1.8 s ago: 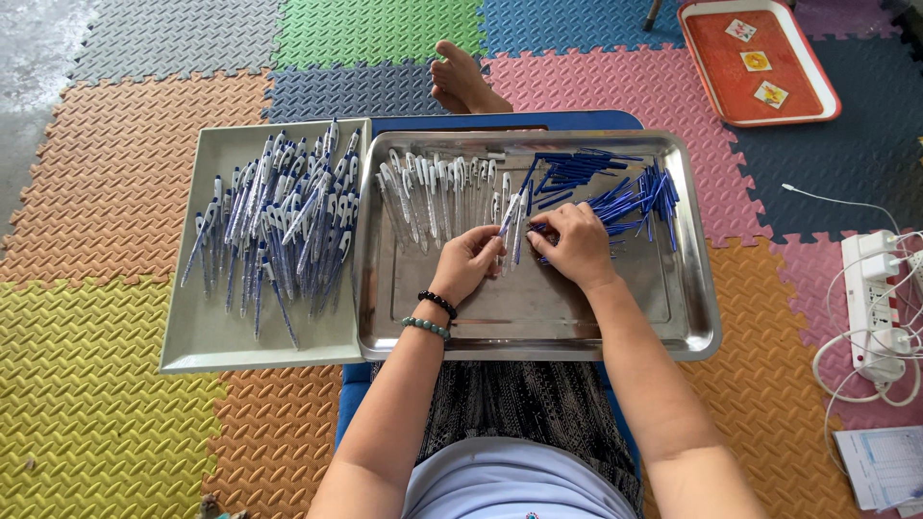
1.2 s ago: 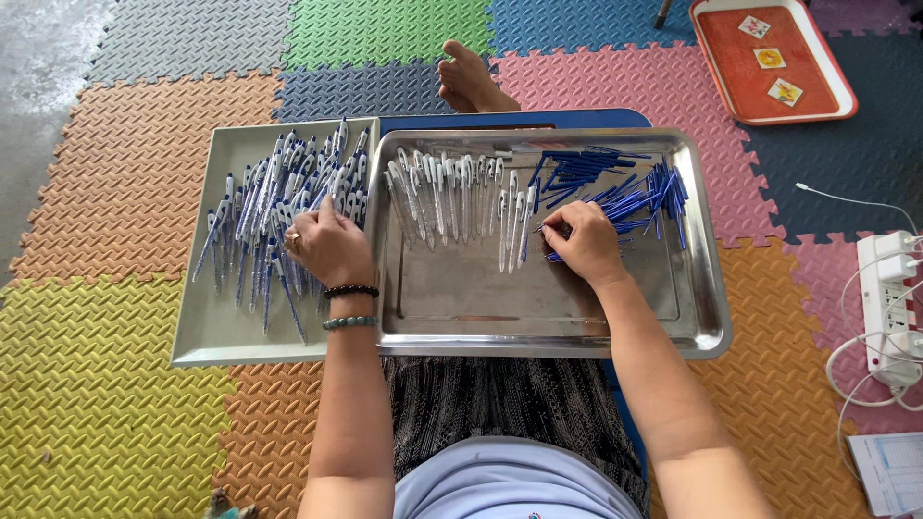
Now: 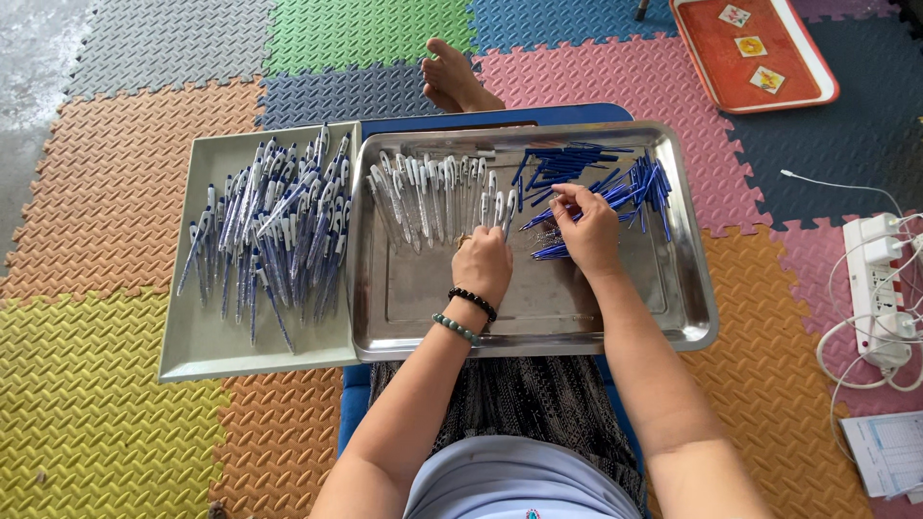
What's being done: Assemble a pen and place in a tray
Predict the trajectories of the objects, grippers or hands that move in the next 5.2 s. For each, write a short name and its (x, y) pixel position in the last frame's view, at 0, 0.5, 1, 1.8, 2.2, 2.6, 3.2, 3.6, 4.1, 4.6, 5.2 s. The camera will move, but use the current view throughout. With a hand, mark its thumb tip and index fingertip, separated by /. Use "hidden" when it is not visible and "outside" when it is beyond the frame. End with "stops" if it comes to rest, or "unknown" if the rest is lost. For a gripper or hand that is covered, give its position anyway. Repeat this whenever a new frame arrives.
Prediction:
clear pen barrel with white clip: (506, 221) (484, 217) (519, 231) (521, 235) (521, 234) (470, 229) (501, 215) (517, 237) (523, 235) (524, 234) (501, 219)
clear pen barrel with white clip: (485, 223) (470, 220) (465, 233) stops
thin blue ink refill: (507, 236) (507, 236) hidden hidden hidden (504, 239) (583, 187) (588, 178) (590, 177) (565, 190) hidden
left hand: (507, 252)/(497, 247) (476, 239)/(466, 234) (508, 249)/(514, 236) (510, 251)/(516, 240) (510, 251)/(516, 238) (477, 222)/(480, 208) (499, 238)/(501, 226) (510, 250)/(514, 238) (510, 252)/(516, 240) (511, 253)/(517, 240) (496, 243)/(499, 220)
right hand: (553, 201)/(552, 189) (551, 200)/(556, 197) (560, 186)/(571, 184) (551, 193)/(555, 191) (552, 192)/(551, 194) (509, 232)/(508, 228) (546, 196)/(546, 195) (582, 182)/(622, 147) (580, 184)/(623, 148) (564, 190)/(579, 165) (571, 188)/(572, 177)

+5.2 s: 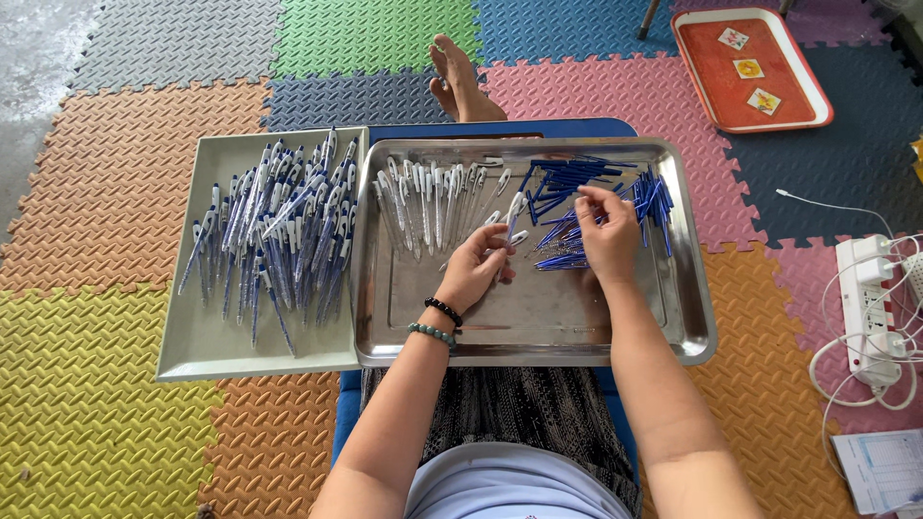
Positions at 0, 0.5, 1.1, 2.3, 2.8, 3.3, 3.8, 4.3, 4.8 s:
clear pen barrel with white clip: (509, 228) (509, 233) (519, 245) (524, 248) stops
blue pen plunger tube: hidden hidden (573, 201) (559, 212) (560, 211) (563, 210) (563, 210) (563, 210) (555, 216)
left hand: (503, 252)/(507, 229) (502, 256)/(511, 235) (506, 263)/(516, 242) (510, 266)/(520, 244) stops
right hand: (579, 200)/(581, 190) (533, 223)/(537, 223) (571, 204)/(585, 183) (558, 212)/(567, 192) (558, 212)/(567, 193) (562, 210)/(571, 198) (565, 208)/(568, 196) (565, 210)/(564, 193) (567, 205)/(558, 202)

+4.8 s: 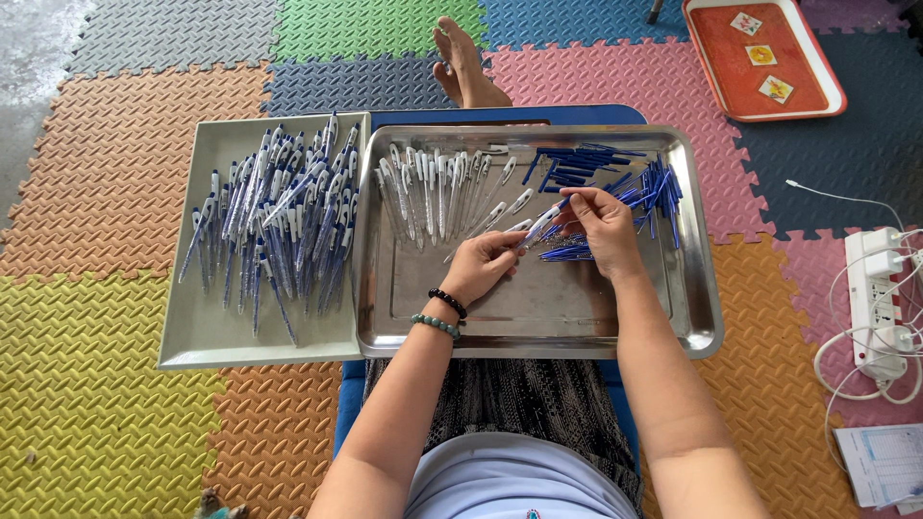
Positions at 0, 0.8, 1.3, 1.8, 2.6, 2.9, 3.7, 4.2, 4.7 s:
clear pen barrel with white clip: (531, 234) (528, 236) (527, 231) (363, 187) hidden hidden hidden hidden hidden
clear pen barrel with white clip: (498, 235) (498, 235) (498, 235) (498, 235) (495, 237) (502, 242) (523, 243) stops
small metal spring: hidden hidden hidden hidden (540, 221) (563, 198) (550, 205) (548, 207) hidden
left hand: (516, 257)/(528, 235) (515, 257)/(527, 234) (513, 254)/(524, 232) (375, 199)/(369, 176) (492, 250)/(494, 229) (499, 244)/(495, 244) (522, 250)/(526, 242) stops
right hand: (573, 193)/(563, 190) (558, 202)/(552, 208) (568, 192)/(563, 191) (541, 212)/(543, 209) (540, 222)/(540, 219) (563, 200)/(562, 195) (551, 199)/(559, 195) (549, 202)/(558, 197) (553, 196)/(550, 198)

